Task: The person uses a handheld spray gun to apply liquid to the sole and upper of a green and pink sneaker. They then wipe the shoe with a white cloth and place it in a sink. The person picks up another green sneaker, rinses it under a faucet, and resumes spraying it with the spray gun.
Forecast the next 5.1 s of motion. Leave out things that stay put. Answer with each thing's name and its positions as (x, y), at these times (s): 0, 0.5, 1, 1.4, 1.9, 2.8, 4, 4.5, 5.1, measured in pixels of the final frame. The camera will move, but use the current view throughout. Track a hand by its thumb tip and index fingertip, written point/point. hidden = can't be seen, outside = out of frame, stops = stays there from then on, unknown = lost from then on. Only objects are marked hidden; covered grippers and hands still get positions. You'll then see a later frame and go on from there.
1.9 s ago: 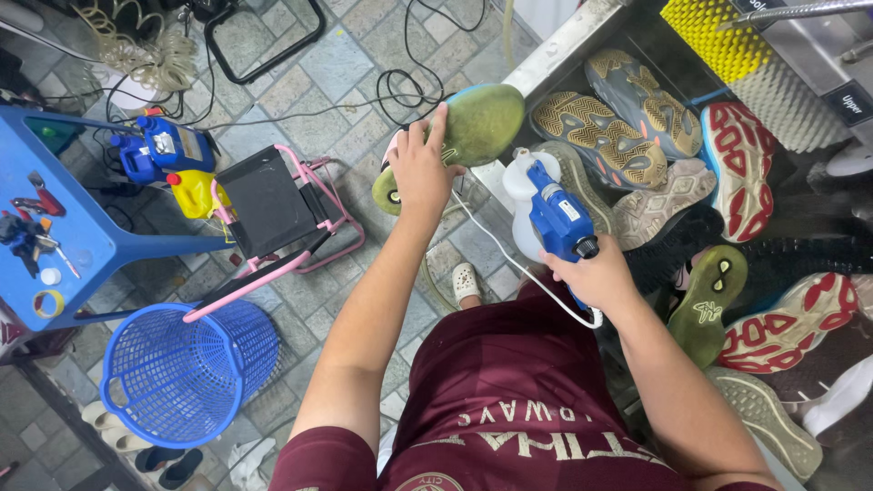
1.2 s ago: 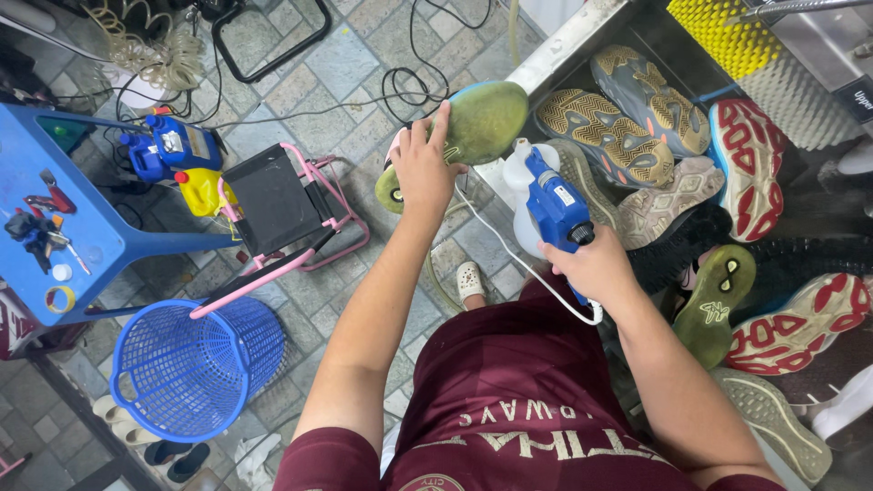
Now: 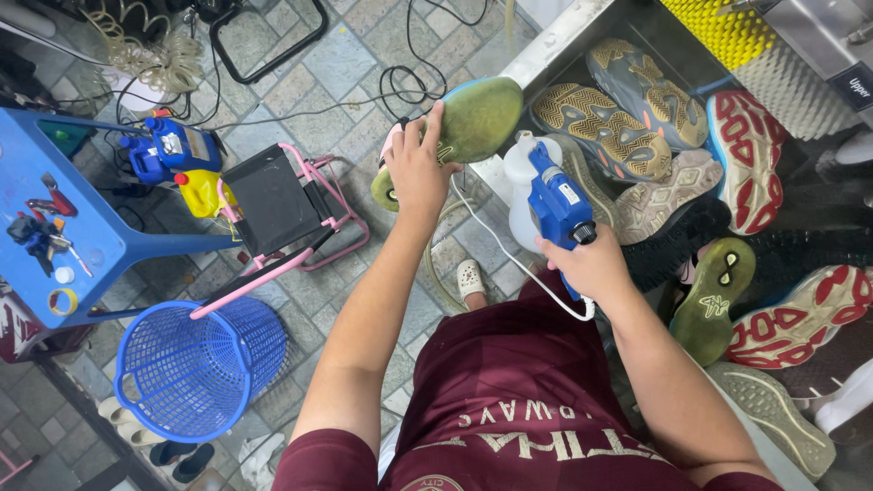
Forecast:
green-soled pink sneaker: (456, 135) (452, 133) (433, 114) (434, 116) (436, 116) (437, 116) (438, 117) (437, 112) (443, 103)
blue spray gun with white bottle: (557, 205) (561, 204) (574, 226) (573, 230) (569, 232) (564, 229) (556, 231) (564, 237) (575, 248)
left hand: (458, 173)/(438, 102) (453, 170)/(429, 100) (427, 151)/(418, 83) (424, 153)/(421, 86) (425, 152)/(423, 85) (428, 153)/(424, 85) (429, 154)/(425, 87) (433, 154)/(419, 78) (444, 139)/(421, 74)
right hand: (540, 242)/(550, 245) (541, 243)/(551, 247) (549, 261)/(555, 264) (547, 263)/(556, 262) (544, 264)/(548, 255) (541, 262)/(548, 258) (537, 260)/(544, 257) (546, 269)/(553, 271) (554, 281)/(559, 278)

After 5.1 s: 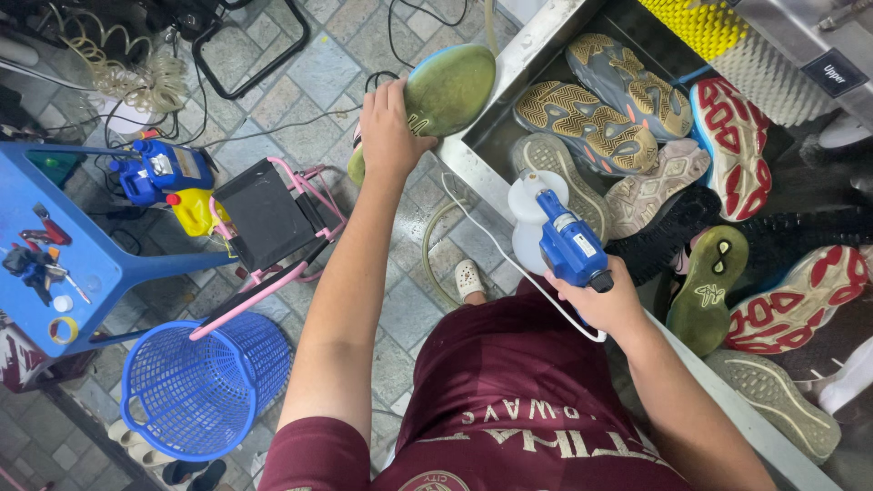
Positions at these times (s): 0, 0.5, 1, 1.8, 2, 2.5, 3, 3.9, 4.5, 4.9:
blue spray gun with white bottle: (569, 244) (557, 243) (556, 236) (551, 222) (544, 228) (540, 224) (540, 222) (532, 221) (547, 232) (548, 227)
left hand: (432, 142)/(404, 79) (425, 127)/(414, 71) stops
right hand: (549, 278)/(554, 275) (550, 277)/(556, 265) (545, 270)/(553, 266) (538, 259)/(548, 257) (538, 264)/(548, 248) (536, 262)/(545, 244) (536, 260)/(544, 242) (532, 259)/(539, 234) (543, 268)/(551, 247) (541, 265)/(551, 247)

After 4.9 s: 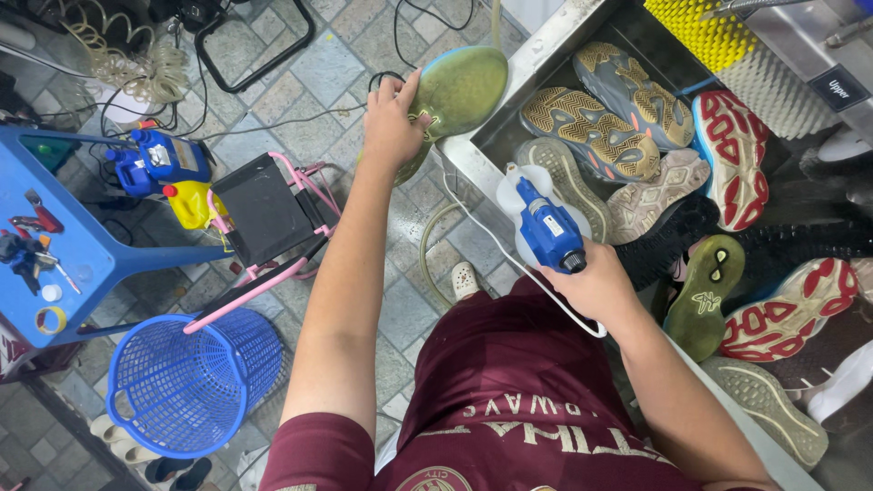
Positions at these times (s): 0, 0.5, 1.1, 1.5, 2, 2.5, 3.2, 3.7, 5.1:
green-soled pink sneaker: (438, 109) (438, 108) (437, 107) (437, 106) (437, 108) (438, 110) (445, 131) (450, 140) (451, 144)
blue spray gun with white bottle: (548, 229) (547, 227) (536, 239) (543, 233) (543, 233) (545, 234) (591, 247) (585, 258) (576, 241)
left hand: (428, 122)/(418, 70) (427, 122)/(417, 69) (427, 121)/(416, 68) (426, 123)/(416, 69) (428, 124)/(417, 69) (430, 125)/(420, 69) (434, 164)/(432, 90) (440, 181)/(430, 101) (448, 185)/(431, 105)
right hand: (540, 266)/(550, 249) (542, 267)/(552, 251) (536, 274)/(545, 256) (536, 268)/(547, 246) (540, 270)/(549, 248) (543, 272)/(554, 252) (566, 278)/(569, 267) (562, 288)/(565, 282) (564, 276)/(572, 274)

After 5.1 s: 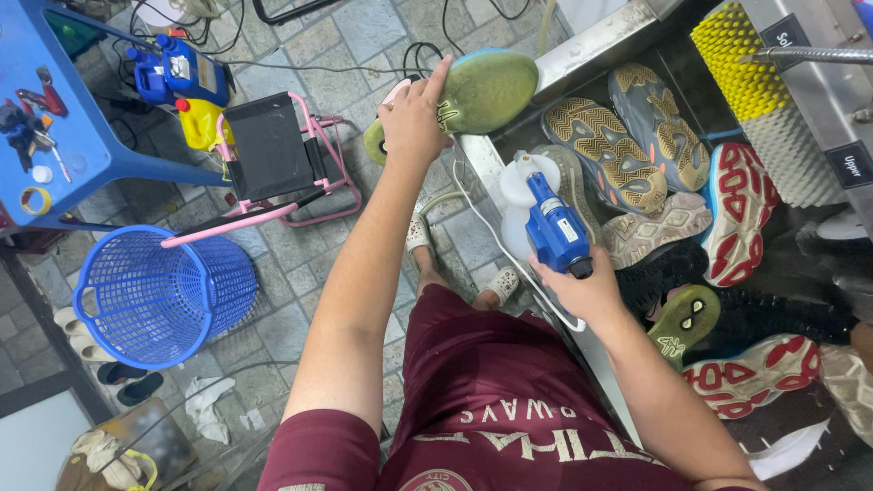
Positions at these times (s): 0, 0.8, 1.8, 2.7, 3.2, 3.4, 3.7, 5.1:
blue spray gun with white bottle: (555, 230) (549, 231) (545, 230) (545, 235) (547, 230) (539, 236) (549, 230) (565, 252)
left hand: (445, 147)/(446, 56) (444, 146)/(445, 56) (445, 149)/(444, 59) (448, 148)/(446, 57) (447, 148)/(445, 59) (447, 149)/(445, 59) (449, 146)/(445, 59) (443, 127)/(441, 73)
right hand: (535, 262)/(543, 262) (532, 263)/(543, 270) (530, 262)/(539, 261) (529, 267)/(536, 256) (525, 261)/(534, 262) (524, 266)/(532, 253) (527, 260)/(534, 258) (541, 281)/(546, 270)

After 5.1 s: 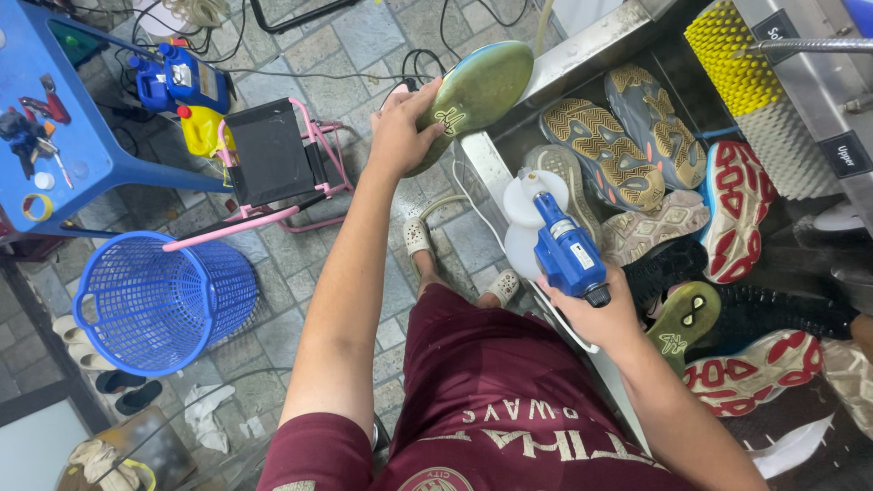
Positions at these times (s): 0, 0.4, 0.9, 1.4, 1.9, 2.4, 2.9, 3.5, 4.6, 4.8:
green-soled pink sneaker: (461, 104) (464, 103) (465, 104) (464, 104) (460, 97) (487, 73) (488, 73) (503, 80) stops
blue spray gun with white bottle: (566, 254) (558, 258) (564, 254) (565, 253) (579, 253) (572, 258) (559, 241) (533, 233) (549, 221) (554, 219)
left hand: (441, 133)/(438, 81) (442, 133)/(442, 77) (444, 149)/(444, 84) (443, 161)/(446, 80) (448, 145)/(436, 68) (463, 110)/(478, 42) (461, 100)/(472, 36) (479, 109)/(489, 44) (476, 113)/(484, 48) (475, 114)/(484, 50)
right hand: (543, 283)/(547, 272) (537, 292)/(541, 286) (540, 285)/(544, 274) (542, 283)/(546, 274) (553, 280)/(559, 275) (545, 282)/(551, 280) (527, 268)/(536, 271) (497, 258)/(508, 253) (520, 252)/(528, 259) (525, 248)/(533, 255)

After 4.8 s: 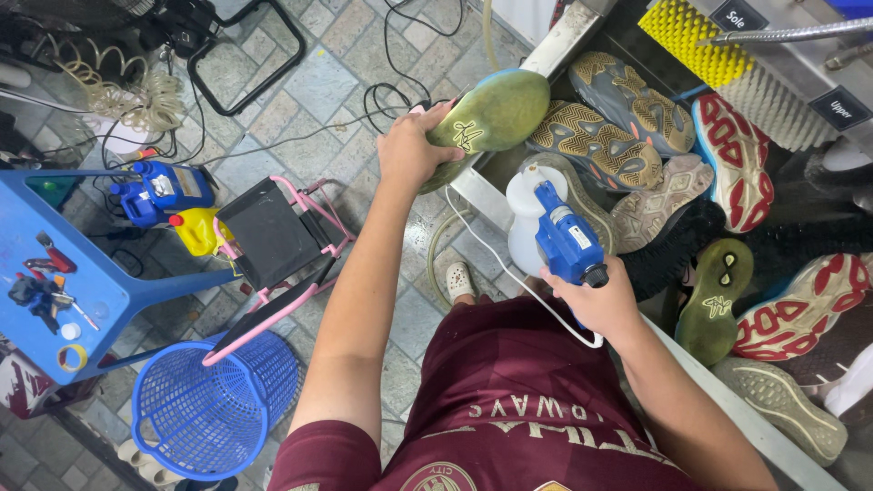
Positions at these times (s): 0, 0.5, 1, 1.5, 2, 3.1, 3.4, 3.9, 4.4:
blue spray gun with white bottle: (566, 239) (568, 239) (570, 235) (574, 239) (579, 237) (556, 237) (564, 230) (587, 235) (594, 234)
right hand: (546, 274)/(556, 278) (546, 278)/(556, 280) (547, 272)/(557, 273) (551, 274)/(560, 271) (551, 265)/(559, 267) (539, 268)/(547, 266) (540, 260)/(548, 260) (554, 264)/(562, 267) (560, 264)/(567, 267)

